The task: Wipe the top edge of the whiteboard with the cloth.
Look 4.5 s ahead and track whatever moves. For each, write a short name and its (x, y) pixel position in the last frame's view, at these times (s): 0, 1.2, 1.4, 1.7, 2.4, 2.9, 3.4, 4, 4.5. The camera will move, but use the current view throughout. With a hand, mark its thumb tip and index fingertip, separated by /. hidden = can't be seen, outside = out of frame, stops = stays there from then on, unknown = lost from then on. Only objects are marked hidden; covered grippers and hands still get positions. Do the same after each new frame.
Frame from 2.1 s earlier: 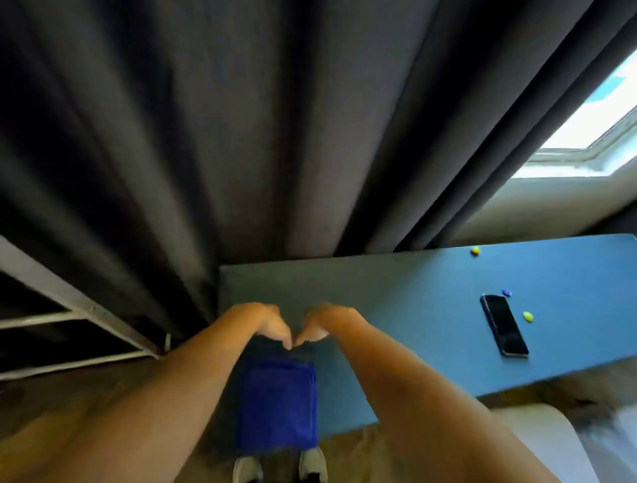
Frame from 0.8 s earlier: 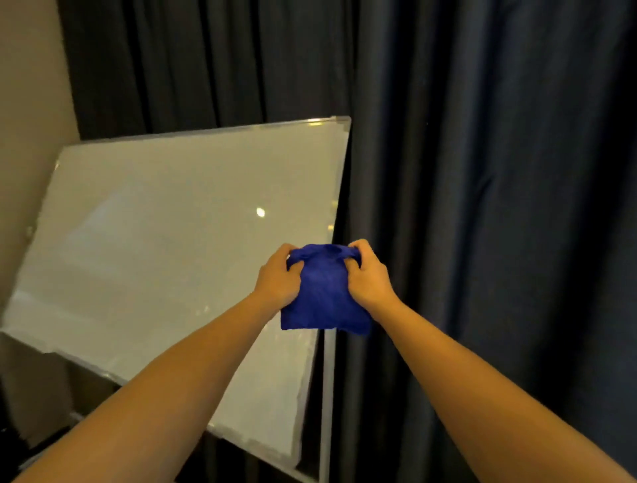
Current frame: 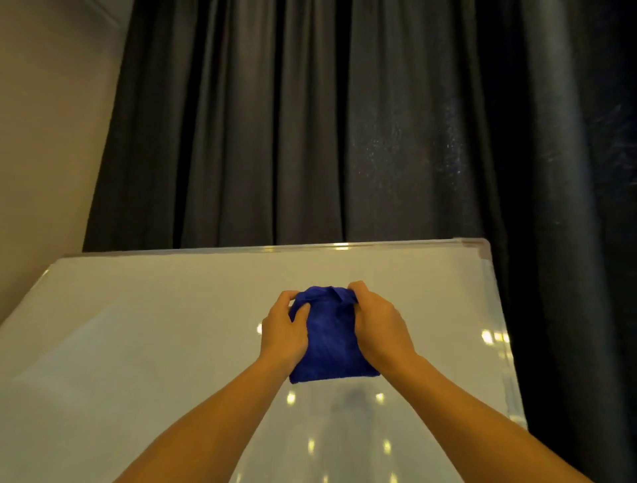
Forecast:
blue cloth: (330, 335) (273, 246) (293, 246) (311, 248) (307, 248) (300, 247) (298, 255) (292, 255) (306, 253)
left hand: (303, 297)/(306, 293) (274, 230)/(272, 243) (270, 233)/(266, 249) (273, 238)/(269, 250) (269, 237)/(266, 250) (270, 236)/(265, 250) (269, 236)/(265, 250) (274, 238)/(268, 252) (276, 238)/(272, 253)
right hand: (354, 300)/(346, 303) (275, 238)/(285, 247) (300, 250)/(302, 240) (313, 244)/(315, 244) (299, 251)/(318, 236) (289, 252)/(311, 237) (291, 269)/(310, 239) (273, 249)/(292, 231) (293, 248)/(309, 248)

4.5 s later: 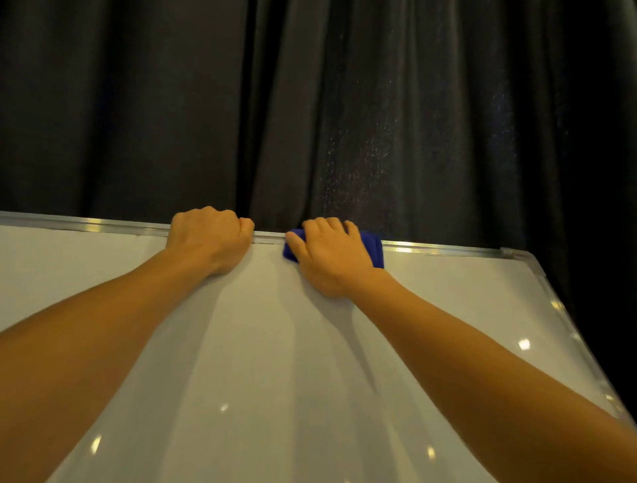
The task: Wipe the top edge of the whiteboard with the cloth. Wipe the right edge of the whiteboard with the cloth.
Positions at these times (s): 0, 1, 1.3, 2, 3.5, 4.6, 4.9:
blue cloth: (334, 249) (460, 261) (480, 248) (511, 308) outside outside outside
left hand: (242, 214)/(225, 241) (414, 230)/(386, 236) (425, 236)/(396, 247) (420, 239)/(396, 231) outside outside outside
right hand: (292, 237)/(302, 239) (427, 265)/(427, 235) (480, 254)/(481, 227) (513, 284)/(504, 259) outside outside outside

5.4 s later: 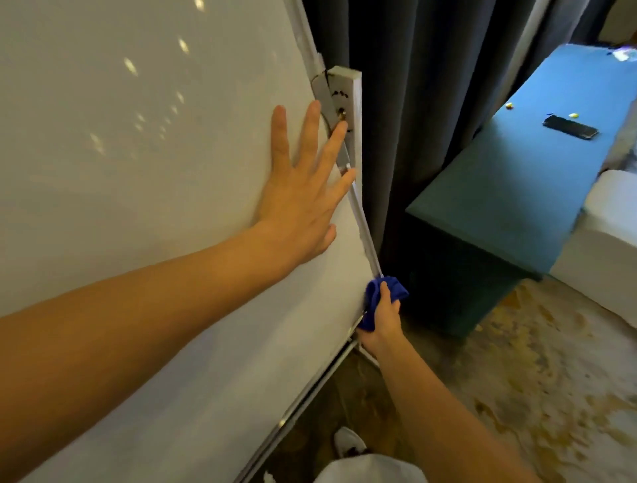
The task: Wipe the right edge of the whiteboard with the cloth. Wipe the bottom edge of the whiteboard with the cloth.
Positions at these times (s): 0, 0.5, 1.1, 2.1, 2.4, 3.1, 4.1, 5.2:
blue cloth: (382, 299) (410, 326) (453, 354) (426, 373) (348, 465) (358, 447) outside outside
left hand: (345, 227)/(360, 160) (374, 253)/(379, 181) (450, 473)/(424, 461) (357, 388)/(374, 357) (354, 415)/(361, 379) (361, 402)/(362, 384) (275, 443)/(283, 427) outside
right hand: (378, 282)/(385, 288) (403, 311)/(406, 310) (451, 341)/(435, 342) (432, 366)/(398, 382) (358, 444)/outside (365, 431)/(367, 441) outside outside

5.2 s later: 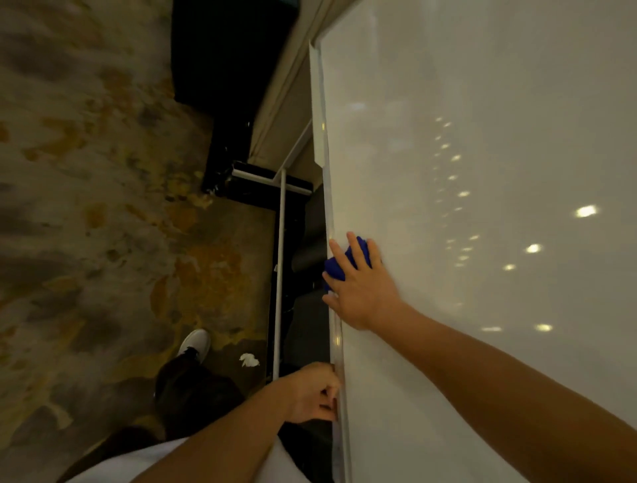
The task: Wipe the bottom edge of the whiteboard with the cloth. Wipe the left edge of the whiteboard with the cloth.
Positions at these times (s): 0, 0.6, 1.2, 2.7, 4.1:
blue cloth: (346, 263) (339, 183) (322, 120) (320, 43) outside
left hand: (334, 398)/(347, 393) (294, 156)/(319, 182) (319, 98)/(338, 127) (317, 55)/(328, 55) (356, 27)/(346, 52)
right hand: (322, 292)/(323, 265) (334, 202)/(329, 193) (301, 130)/(325, 116) (315, 51)/(319, 39) outside

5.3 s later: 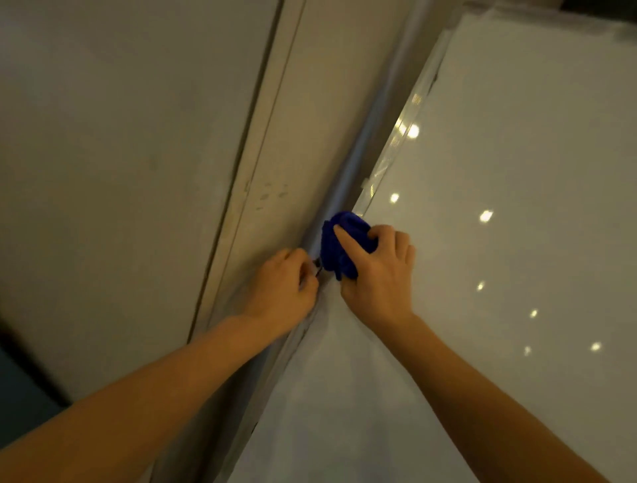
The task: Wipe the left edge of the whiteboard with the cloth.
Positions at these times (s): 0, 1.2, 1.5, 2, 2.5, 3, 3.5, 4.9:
blue cloth: (347, 244) (415, 122) (473, 55) (468, 57) (574, 38) outside outside outside
left hand: (310, 273)/(310, 271) (414, 221)/(378, 213) (434, 186)/(391, 193) (453, 82)/(434, 79) (501, 39)/(486, 39) outside outside outside
right hand: (345, 266)/(347, 222) (388, 154)/(383, 125) (455, 71)/(455, 51) (458, 87)/(449, 67) (544, 57)/(545, 39) outside outside outside

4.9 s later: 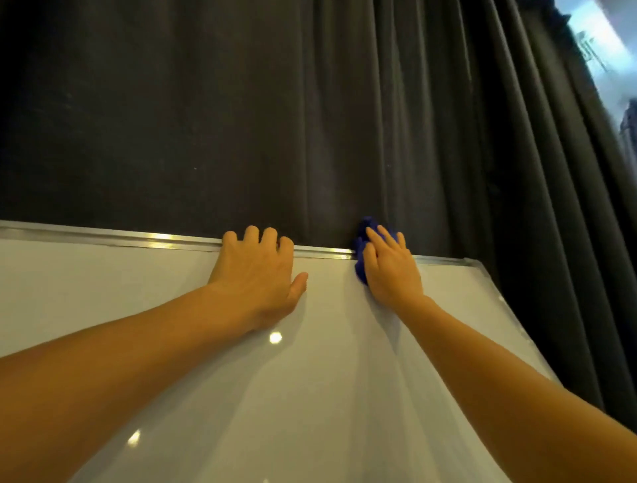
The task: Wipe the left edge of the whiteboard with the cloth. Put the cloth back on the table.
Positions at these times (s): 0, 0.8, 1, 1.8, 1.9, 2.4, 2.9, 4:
blue cloth: (373, 249) (435, 257) (433, 258) (522, 347) (549, 377) outside outside outside
left hand: (307, 271)/(284, 245) (434, 292)/(404, 253) (435, 293)/(412, 257) (528, 346)/(496, 329) (547, 366)/(515, 353) outside outside outside
right hand: (371, 245)/(372, 227) (443, 253)/(434, 238) (429, 267)/(419, 258) (521, 350)/(515, 330) (542, 383)/(534, 358) outside outside outside

